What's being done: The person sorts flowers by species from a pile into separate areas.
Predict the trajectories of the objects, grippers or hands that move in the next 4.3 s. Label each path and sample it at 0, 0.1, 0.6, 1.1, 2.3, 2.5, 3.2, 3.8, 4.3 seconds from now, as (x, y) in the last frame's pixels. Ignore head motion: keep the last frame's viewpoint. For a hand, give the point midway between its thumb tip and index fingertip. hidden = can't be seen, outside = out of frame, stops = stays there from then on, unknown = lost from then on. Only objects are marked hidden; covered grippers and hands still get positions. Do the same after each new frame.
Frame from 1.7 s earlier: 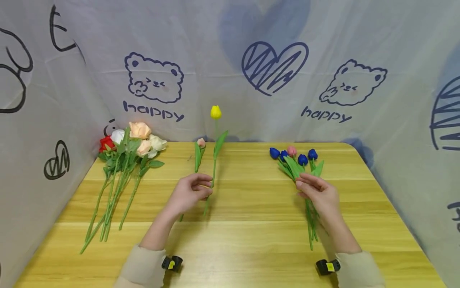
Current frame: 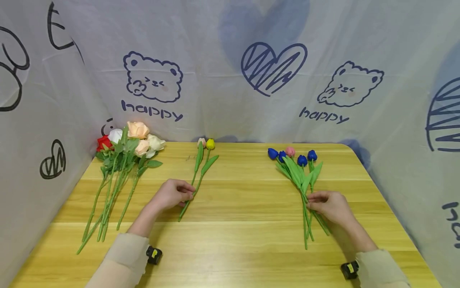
blue tulip: (300, 186) (300, 186) (302, 185) (294, 167) (251, 154) (251, 154) (246, 149) (209, 153) (184, 165)
left hand: (194, 191) (194, 191) (194, 190) (207, 178) (241, 186) (241, 186) (233, 183) (199, 183) (176, 189)
right hand: (301, 199) (301, 199) (302, 193) (289, 178) (245, 167) (245, 168) (254, 163) (287, 171) (310, 189)

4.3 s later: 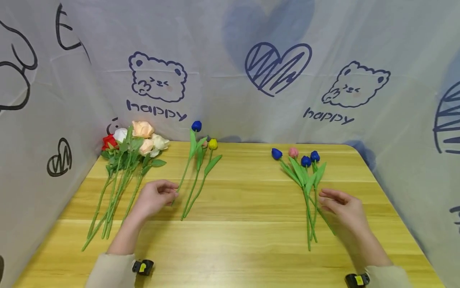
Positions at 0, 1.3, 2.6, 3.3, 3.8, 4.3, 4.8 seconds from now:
blue tulip: (188, 164) (186, 177) stops
blue tulip: (316, 190) (315, 188) (322, 185) (292, 162) (261, 154) (257, 156) (254, 156)
left hand: (180, 189) (181, 198) (181, 194) (227, 179) (247, 185) (246, 184) (240, 182)
right hand: (314, 190) (309, 198) (316, 189) (283, 172) (255, 165) (250, 169) (251, 167)

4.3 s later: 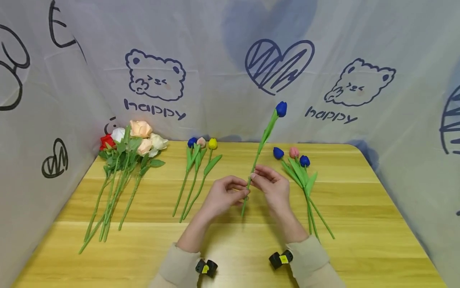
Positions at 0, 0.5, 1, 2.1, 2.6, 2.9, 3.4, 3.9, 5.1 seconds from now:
blue tulip: (257, 158) (254, 158) (220, 158) (195, 172) stops
pink tulip: (305, 191) (305, 191) (305, 191) (305, 191) (305, 191) (308, 201) (308, 201) (311, 182) (264, 157)
left hand: (246, 186) (241, 184) (211, 183) (186, 188) (188, 191) (188, 192) (188, 192) (191, 184) (247, 187)
right hand: (251, 170) (251, 168) (278, 172) (305, 202) (301, 203) (301, 203) (301, 202) (299, 188) (253, 171)

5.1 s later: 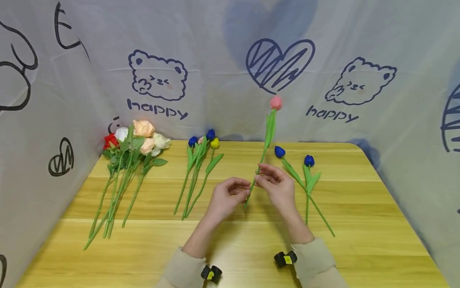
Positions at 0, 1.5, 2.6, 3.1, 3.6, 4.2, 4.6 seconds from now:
pink tulip: (264, 154) (237, 151) (202, 172) (207, 175) stops
blue tulip: (308, 199) (308, 199) (308, 199) (306, 200) (308, 198) (305, 195) (298, 179)
left hand: (248, 186) (225, 185) (190, 198) (190, 199) (190, 199) (191, 197) (210, 186)
right hand: (254, 170) (269, 170) (300, 204) (295, 204) (297, 205) (297, 204) (289, 187)

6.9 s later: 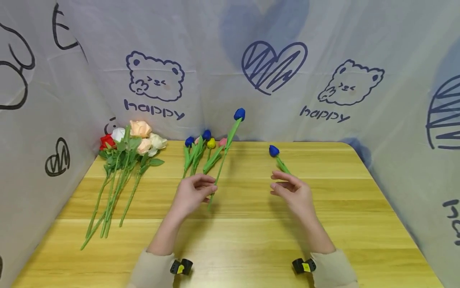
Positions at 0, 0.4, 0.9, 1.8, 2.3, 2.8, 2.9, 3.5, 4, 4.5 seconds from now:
blue tulip: (224, 158) (195, 164) (198, 172) stops
blue tulip: (287, 171) (287, 171) (295, 187) (296, 184) (298, 187) (300, 188) (299, 184) (279, 161) (261, 157) (253, 158)
left hand: (215, 183) (192, 183) (188, 188) (188, 190) (188, 191) (188, 188) (187, 185) (219, 177) (242, 186) (241, 187)
right hand: (269, 177) (291, 185) (297, 196) (297, 198) (297, 199) (297, 196) (297, 193) (272, 175) (250, 171) (244, 173)

